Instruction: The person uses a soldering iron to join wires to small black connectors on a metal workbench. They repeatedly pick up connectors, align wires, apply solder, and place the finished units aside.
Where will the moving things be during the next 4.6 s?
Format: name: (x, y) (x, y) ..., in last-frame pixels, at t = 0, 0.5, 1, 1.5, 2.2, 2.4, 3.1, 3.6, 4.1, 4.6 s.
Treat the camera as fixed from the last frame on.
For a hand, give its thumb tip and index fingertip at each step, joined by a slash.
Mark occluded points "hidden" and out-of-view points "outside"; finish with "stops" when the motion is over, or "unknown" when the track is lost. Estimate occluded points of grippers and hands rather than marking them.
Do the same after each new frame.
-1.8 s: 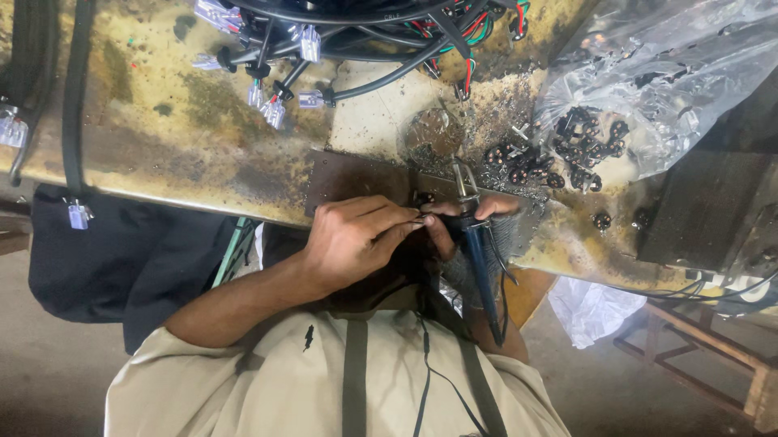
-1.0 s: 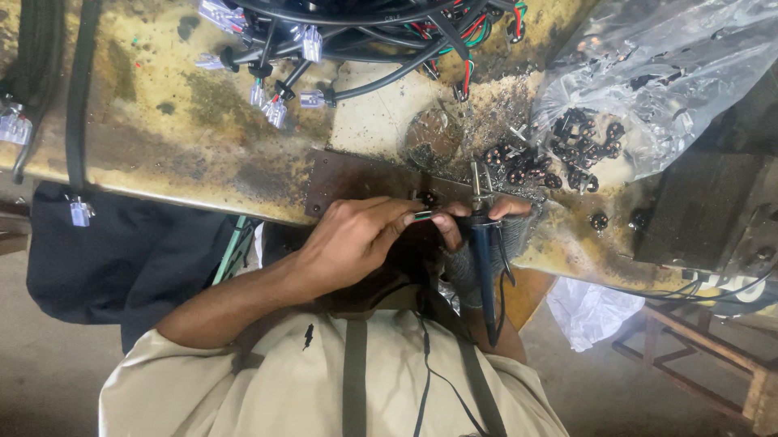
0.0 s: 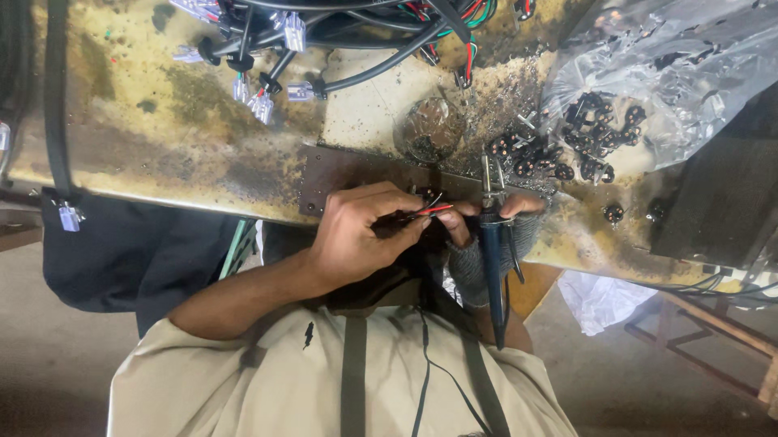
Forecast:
blue-handled soldering iron: (491, 240) (469, 246) (477, 260) (481, 279) (474, 288) (469, 295) (464, 293) (487, 247) stops
black cable with red and green wires: (416, 214) (415, 143) (405, 215) (410, 212) (414, 212) (415, 212) (414, 212) (426, 212) stops
left hand: (421, 220)/(417, 205) (416, 151)/(407, 147) (410, 217)/(405, 210) (415, 217)/(404, 214) (420, 220)/(405, 215) (420, 220)/(406, 214) (419, 218)/(404, 213) (420, 223)/(413, 210) (413, 222)/(416, 206) (414, 217)/(410, 209)
right hand: (443, 205)/(483, 207) (428, 219)/(470, 213) (451, 243)/(485, 230) (462, 257)/(477, 256) (462, 261)/(479, 260) (465, 259)/(481, 264) (461, 261)/(465, 263) (451, 224)/(477, 218) (436, 217)/(459, 218) (437, 214)/(440, 215)

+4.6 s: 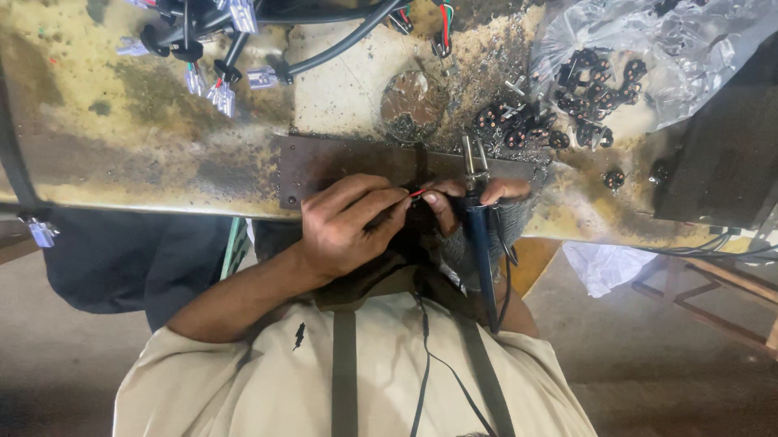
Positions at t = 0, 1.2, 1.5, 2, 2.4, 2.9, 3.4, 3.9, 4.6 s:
blue-handled soldering iron: (478, 225) (464, 228) (446, 228) (440, 232) (446, 231) (469, 265) (476, 264) (479, 263) (470, 272)
black cable with red and green wires: (412, 195) (381, 187) (396, 185) (392, 216) (394, 210) (390, 206) stops
left hand: (403, 201)/(398, 192) (400, 177)/(386, 179) (392, 189)/(386, 187) (402, 224)/(399, 214) (385, 209)/(388, 191) (400, 209)/(388, 200) stops
right hand: (429, 193)/(433, 194) (407, 210)/(429, 201) (402, 210)/(419, 201) (411, 215)/(437, 201) (404, 224)/(443, 201) (437, 235)/(456, 224) (454, 236)/(466, 236) (456, 237)/(471, 231) (447, 243)/(460, 236)

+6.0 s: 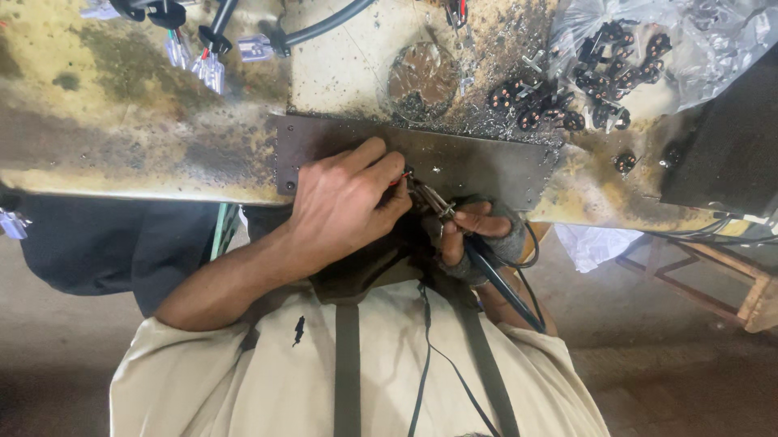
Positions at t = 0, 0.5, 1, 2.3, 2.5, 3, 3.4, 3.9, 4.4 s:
blue-handled soldering iron: (475, 251) (563, 160) (544, 187) (500, 212) (540, 167) (480, 175) (489, 178) (468, 171) (451, 191)
black cable with red and green wires: (397, 181) (399, 181) (401, 180) (406, 177) (405, 181) (399, 185) (400, 183) (364, 147) (362, 179)
small round black connector: (408, 174) (408, 174) (408, 174) (408, 174) (408, 174) (408, 174) (408, 174) (375, 141) (392, 178)
small round black connector: hidden hidden hidden hidden hidden hidden (433, 128) (418, 126) (410, 134)
left hand: (403, 188)/(388, 180) (406, 184)/(392, 176) (407, 182)/(393, 176) (409, 183)/(397, 176) (411, 184)/(400, 176) (407, 185)/(397, 177) (408, 186)/(399, 174) (384, 168)/(353, 142) (379, 192)/(372, 188)
right hand: (449, 222)/(468, 214) (547, 108)/(579, 110) (531, 140)/(555, 144) (490, 190)/(499, 174) (476, 155)/(538, 121) (456, 135)/(496, 133) (448, 137)/(498, 133) (422, 137)/(463, 125) (405, 190)/(444, 159)

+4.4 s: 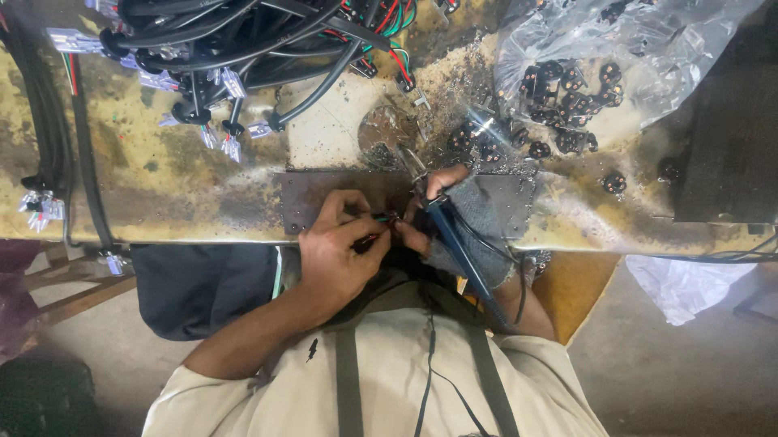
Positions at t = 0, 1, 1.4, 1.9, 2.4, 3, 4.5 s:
blue-handled soldering iron: (444, 226) (450, 228) (457, 222) (420, 224) (490, 228) (461, 242) (476, 257)
black cable with red and green wires: hidden hidden hidden (324, 172) (395, 206) (384, 238) (386, 226)
small round black connector: (405, 180) (392, 197) (386, 178) (396, 179) (378, 188) stops
left hand: (383, 232)/(377, 229) (91, 142)/(37, 122) (18, 142)/(43, 150) (302, 228)/(313, 212) (359, 239)/(356, 234) (378, 254)/(371, 245) (386, 225)/(382, 222)
right hand: (404, 228)/(431, 197) (399, 209)/(437, 192) (420, 195)/(455, 190) (386, 212)/(420, 197) (447, 200)/(491, 190) (414, 222)/(456, 200) (424, 232)/(450, 224)

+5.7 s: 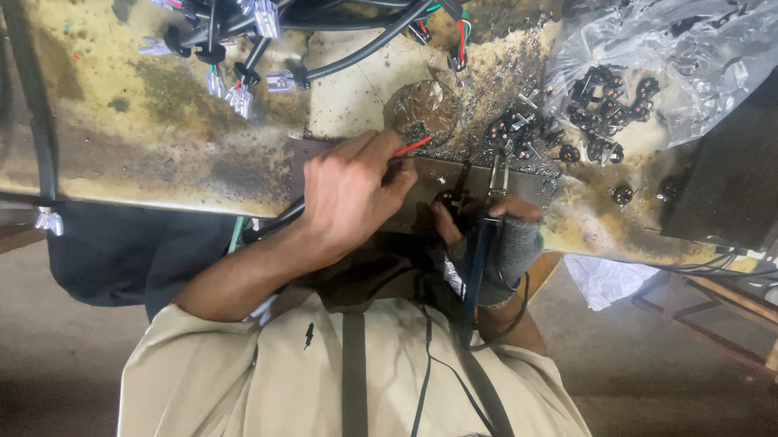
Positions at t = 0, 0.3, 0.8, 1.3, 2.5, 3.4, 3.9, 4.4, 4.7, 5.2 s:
blue-handled soldering iron: (484, 243) (488, 239) (480, 237) (475, 241) (492, 269) (476, 278) (473, 278) (479, 264) (461, 270) (456, 267)
black cable with red and green wires: (396, 153) (372, 190) (372, 195) (398, 206) (420, 194) stops
small round black connector: (447, 200) (456, 193) (436, 192) (427, 196) (419, 189) stops
left hand: (406, 164)/(395, 152) (387, 190)/(384, 178) (386, 193)/(383, 181) (406, 207)/(405, 196) (421, 205)/(408, 195) stops
right hand: (449, 205)/(495, 206) (445, 202)/(492, 194) (436, 207)/(481, 192) (433, 214)/(488, 198) (472, 238)/(490, 237) (468, 252)/(482, 250) (466, 249)/(482, 247) (462, 242)/(480, 233) (449, 249)/(442, 239) (442, 258)/(442, 245)

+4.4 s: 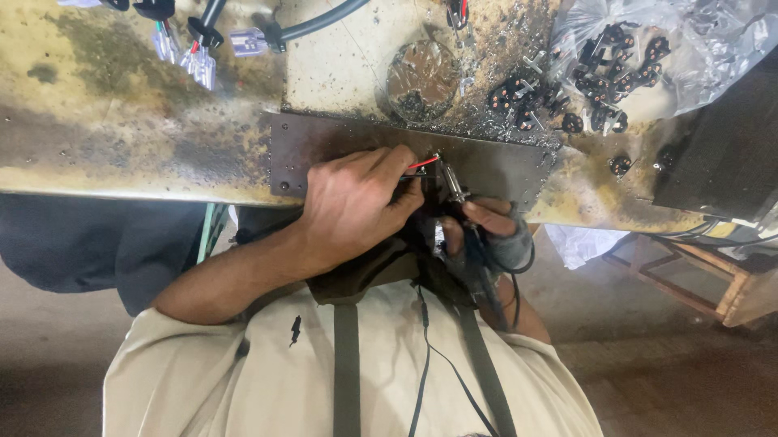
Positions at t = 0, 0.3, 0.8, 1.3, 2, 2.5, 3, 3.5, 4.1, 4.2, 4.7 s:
blue-handled soldering iron: (472, 239) (453, 245) (448, 243) (482, 209) (472, 213) (471, 204) (448, 211) (441, 213) (439, 212) (439, 213) (467, 224)
black cable with red and green wires: (411, 169) (413, 170) (411, 168) (410, 166) (415, 174) (393, 144) (385, 179) (387, 197) (395, 186) (396, 186) (392, 176)
left hand: (415, 182)/(401, 171) (415, 182)/(403, 171) (415, 182)/(402, 169) (410, 188)/(400, 167) (411, 182)/(410, 170) (391, 130)/(379, 136) (391, 159)/(378, 164) (397, 195)/(397, 192) (387, 189)/(388, 174) (385, 187)/(388, 172) (392, 181)/(387, 172)
right hand: (454, 216)/(474, 207) (440, 224)/(434, 214) (433, 233)/(433, 221) (429, 181)/(460, 168) (430, 174)/(480, 176) (425, 175)/(473, 174) (401, 192)/(439, 180) (394, 196)/(440, 177) (416, 197)/(436, 187) (416, 197)/(432, 198) (434, 200)/(475, 178)

